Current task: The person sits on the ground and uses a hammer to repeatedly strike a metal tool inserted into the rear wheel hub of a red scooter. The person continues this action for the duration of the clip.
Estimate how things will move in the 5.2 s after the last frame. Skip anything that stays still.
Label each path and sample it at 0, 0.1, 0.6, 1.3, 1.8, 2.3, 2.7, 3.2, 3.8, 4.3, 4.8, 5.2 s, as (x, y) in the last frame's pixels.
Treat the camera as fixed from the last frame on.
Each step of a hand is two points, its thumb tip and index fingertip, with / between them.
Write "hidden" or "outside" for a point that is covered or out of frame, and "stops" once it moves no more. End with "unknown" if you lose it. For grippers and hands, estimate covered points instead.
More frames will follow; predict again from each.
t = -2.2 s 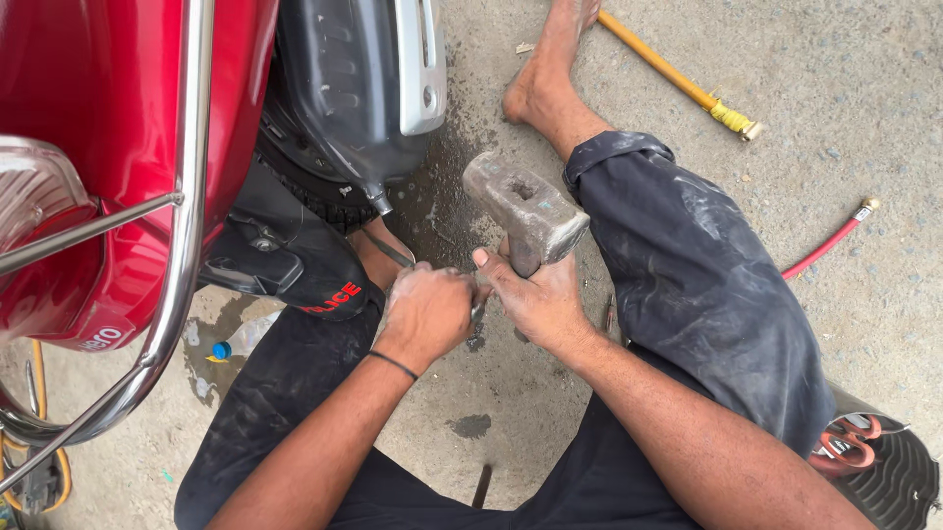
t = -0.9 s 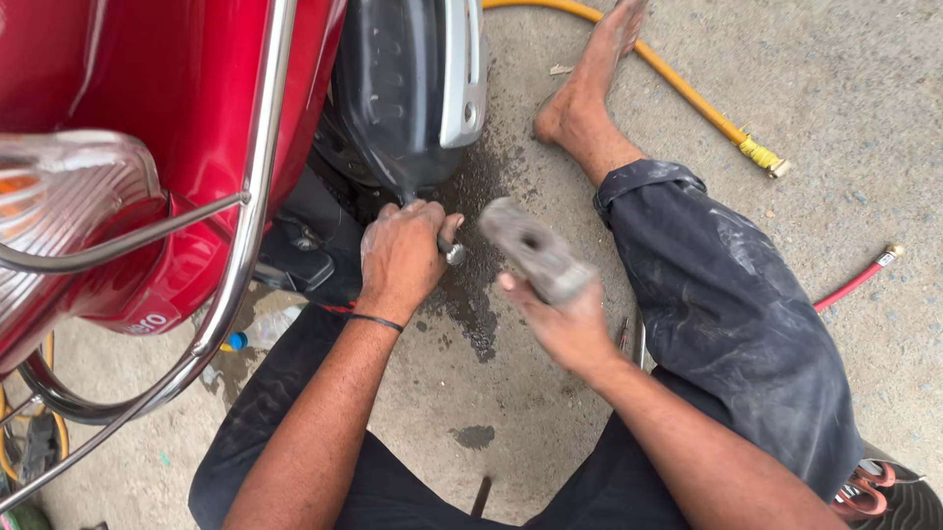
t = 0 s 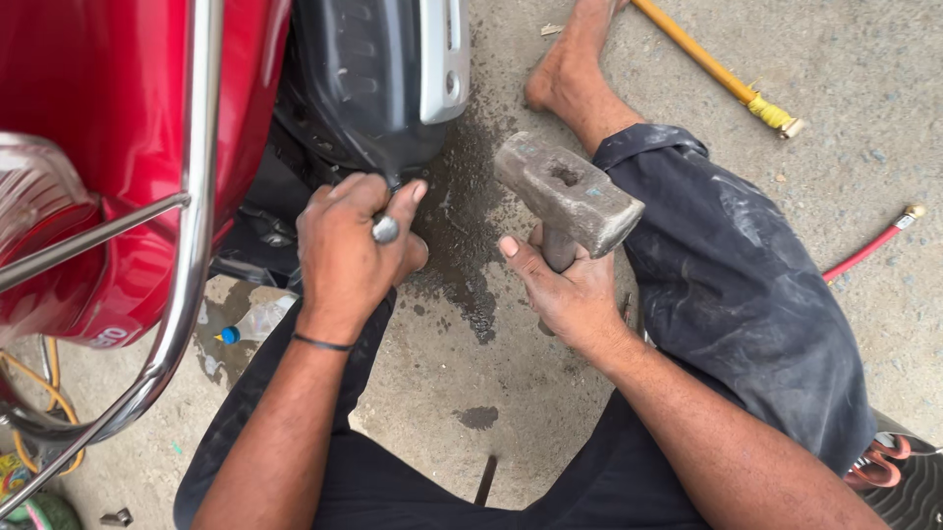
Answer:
steel sledge hammer: (564, 206) (562, 214) (558, 214) (620, 306) (546, 246) (638, 336) (619, 408) (624, 361) (552, 225) (546, 239) (577, 261) (514, 257)
metal tire lever: (376, 218) (386, 218) (439, 288) (444, 225) (444, 207) (415, 243) (416, 236) (425, 232) (412, 241) (402, 250) (435, 236) (429, 215)
left hand: (419, 203)/(380, 232) (431, 211)/(398, 234) (523, 299)/(466, 323) (474, 202)/(441, 227) (465, 182)/(436, 206) (448, 220)/(415, 239) (443, 209)/(411, 228) (445, 208)/(416, 226) (460, 245)/(423, 255) (475, 272)/(448, 289) (454, 204)/(428, 229) (446, 180)/(419, 205)
right hand: (506, 248)/(534, 269) (504, 248)/(531, 268) (503, 253)/(528, 263) (526, 283)/(549, 296) (499, 263)/(510, 237) (532, 285)/(538, 279) (521, 334)/(554, 338) (501, 287)/(509, 291) (502, 237)/(518, 251) (497, 254)/(506, 246) (518, 273)/(527, 273) (492, 270)/(493, 255)

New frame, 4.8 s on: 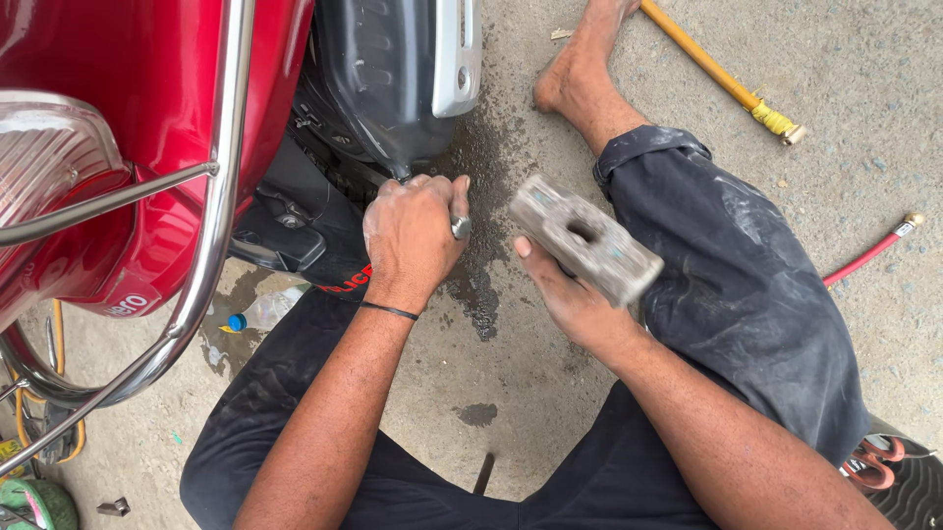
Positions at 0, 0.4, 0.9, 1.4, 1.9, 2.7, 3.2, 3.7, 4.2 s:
steel sledge hammer: (585, 247) (524, 238) (693, 276) (670, 351) (544, 221) (550, 227) (558, 222) (560, 266) (494, 234)
metal tire lever: (446, 219) (442, 199) (433, 208) (432, 206) (402, 206) (376, 209) (414, 205) (450, 200) (431, 210)
left hand: (466, 188)/(440, 212) (460, 164)/(432, 189) (453, 171)/(423, 197) (451, 166)/(424, 192) (455, 238)/(444, 228) (448, 210)/(416, 238) (475, 197)/(440, 225) (475, 172)/(445, 199) (454, 173)/(428, 199)
right hand: (526, 257)/(535, 259) (502, 250)/(503, 236) (565, 234)/(564, 242) (514, 273)/(523, 277) (506, 244)/(512, 228) (509, 252)/(514, 232) (517, 244)/(521, 230) (508, 258)/(507, 233) (487, 253)/(488, 238)

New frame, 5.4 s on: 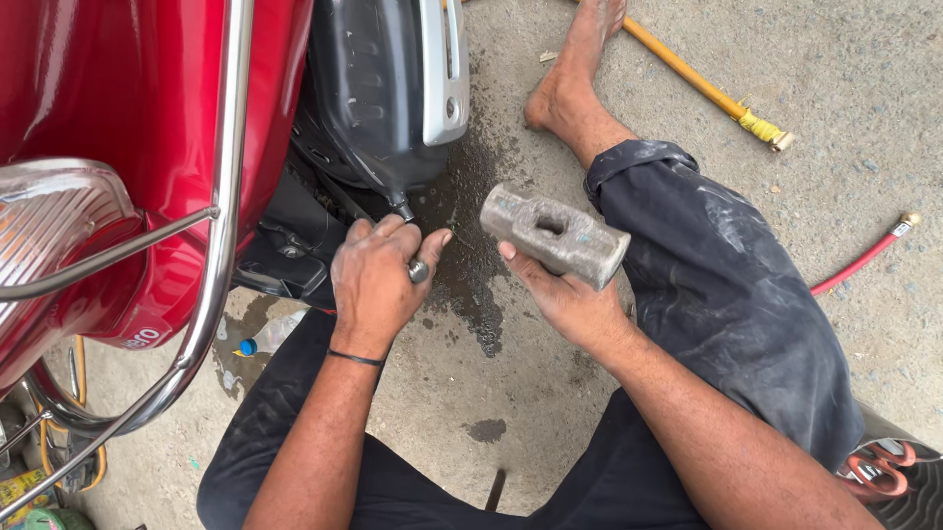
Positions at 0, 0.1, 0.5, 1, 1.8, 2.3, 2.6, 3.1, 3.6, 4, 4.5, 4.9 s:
steel sledge hammer: (554, 240) (551, 252) (569, 242) (567, 234) (590, 302) (503, 243) (581, 290) (573, 227) (533, 229) (530, 204) (533, 195) (490, 223)
metal tire lever: (376, 233) (378, 234) (382, 233) (383, 244) (449, 218) (429, 228) (423, 220) (484, 220) (484, 236) (480, 217) (476, 205) (436, 224)
small black and yellow tire valve: hidden hidden hidden hidden hidden hidden hidden hidden hidden (225, 414) (303, 408) (523, 308)
left hand: (447, 237)/(408, 260) (453, 245)/(414, 265) (440, 238)/(412, 264) (475, 249)/(439, 285) (467, 184)/(441, 217) (445, 191)/(419, 211) (437, 186)/(415, 207) (467, 197)/(467, 194) (482, 256)/(479, 231) (206, 429)/(213, 392) (261, 383)/(294, 399) (523, 283)/(526, 280)
right hand: (507, 255)/(515, 238) (503, 264)/(509, 245) (511, 258)/(515, 248) (515, 249)/(523, 257) (568, 247)/(548, 235) (505, 258)/(509, 243) (493, 246)/(495, 251) (526, 232)/(538, 233) (504, 222)/(503, 218) (496, 221)/(494, 210) (502, 219)/(505, 213) (468, 238)/(475, 234)

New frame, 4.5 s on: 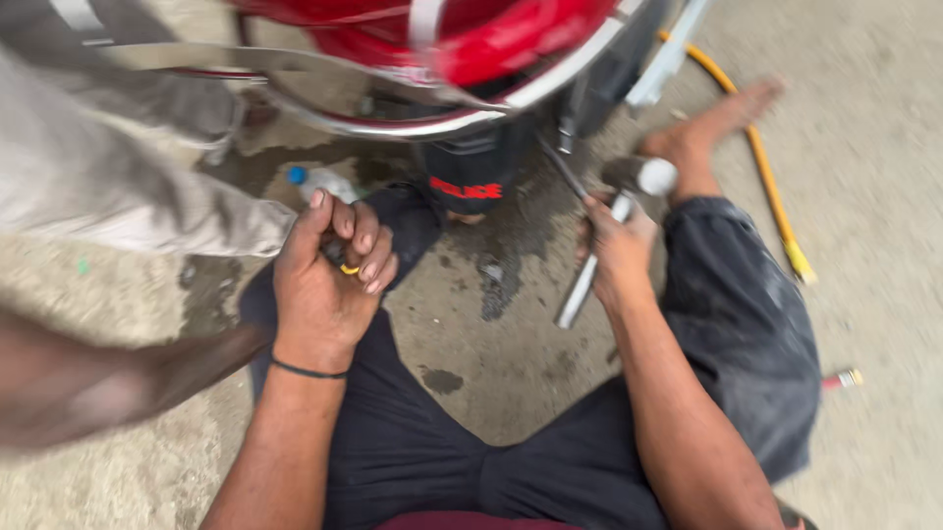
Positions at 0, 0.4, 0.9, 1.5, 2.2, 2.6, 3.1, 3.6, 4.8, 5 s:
steel sledge hammer: (626, 199) (581, 201) (592, 199) (633, 202) (656, 205) (667, 216) (693, 258) (662, 327) (681, 267) (659, 279)
metal tire lever: (572, 181) (541, 175) (562, 172) (504, 158) (581, 176) (563, 181) (566, 173) (555, 176) (567, 198) (569, 174)
small black and yellow tire valve: (345, 264) (499, 300) hidden hidden (603, 241) stops
left hand: (341, 212)/(361, 245) (517, 278)/(518, 277) (545, 208)/(554, 182) (540, 205)/(514, 195) (631, 216)/(591, 222) (599, 167)/(562, 176) (594, 159)/(558, 162) (586, 161)/(552, 165) (597, 179)/(560, 188) (600, 155)/(560, 167)
right hand: (588, 204)/(590, 201) (561, 201)/(562, 202) (574, 189)/(568, 197) (611, 193)/(606, 204) (631, 199)/(621, 214) (640, 220)/(633, 231) (633, 229)/(631, 238) (595, 241)/(606, 237) (630, 243)/(627, 269) (607, 226)/(609, 231)

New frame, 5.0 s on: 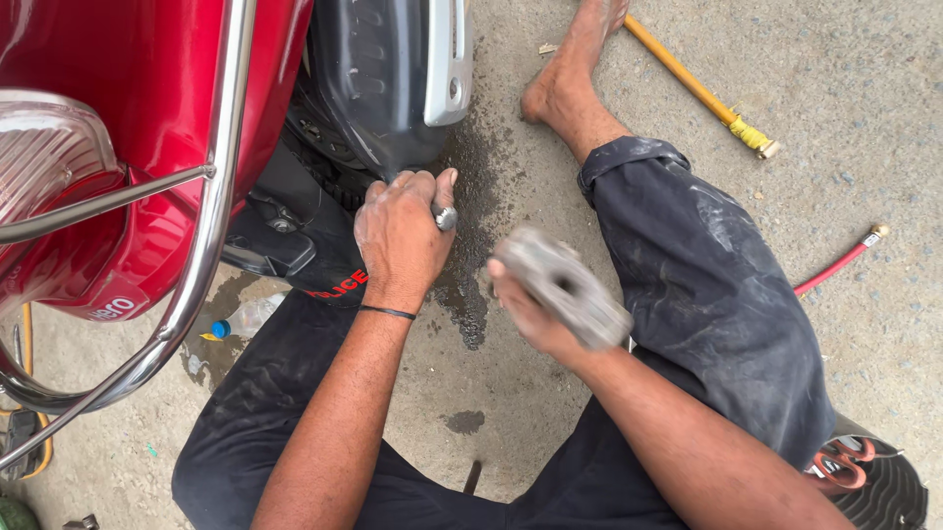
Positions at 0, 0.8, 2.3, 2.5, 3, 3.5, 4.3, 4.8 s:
steel sledge hammer: (561, 290) (526, 291) (476, 233) (537, 273) (535, 229) (561, 221) (576, 206) (585, 207)
metal tire lever: (435, 211) (416, 219) (418, 217) (422, 210) (416, 225) (387, 215) (398, 206) (420, 225)
left hand: (451, 177)/(425, 205) (432, 188)/(406, 210) (430, 178)/(411, 199) (431, 179)/(408, 197) (435, 199)/(411, 211) (450, 229)/(432, 238) (474, 240)/(455, 242) (491, 226)/(466, 242)
right hand: (475, 264)/(486, 263) (475, 275)/(479, 265) (466, 251)/(476, 241) (469, 260)/(479, 253) (486, 240)/(498, 234) (509, 233)/(520, 249) (519, 226)/(531, 240) (524, 221)/(535, 236)

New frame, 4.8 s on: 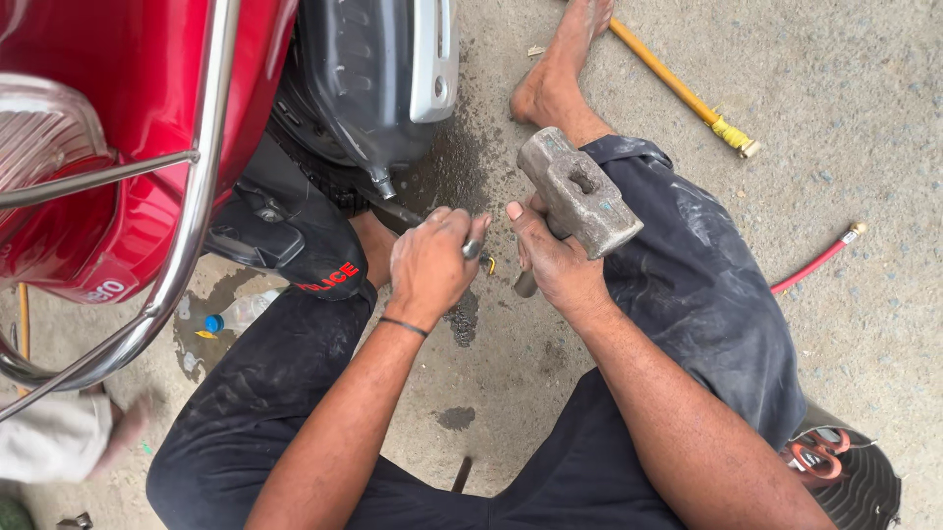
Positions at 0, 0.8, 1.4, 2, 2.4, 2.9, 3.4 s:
steel sledge hammer: (573, 202) (550, 244) (489, 232) (531, 230) (469, 247) (488, 257) (533, 204)
metal tire lever: (413, 221) (445, 197) (438, 202) (414, 206) (406, 191) (419, 195) (440, 204)
left hand: (482, 222)/(458, 238) (458, 176)/(439, 193) (452, 198)/(438, 202) (441, 198)/(425, 220) (442, 201)/(427, 213) (453, 202)/(441, 208) (484, 224)/(469, 221)
right hand: (514, 215)/(525, 231) (485, 238)/(493, 251) (463, 252)/(470, 259) (487, 246)/(499, 250) (463, 273)/(467, 257) (469, 262)/(478, 239) (513, 235)/(525, 239)

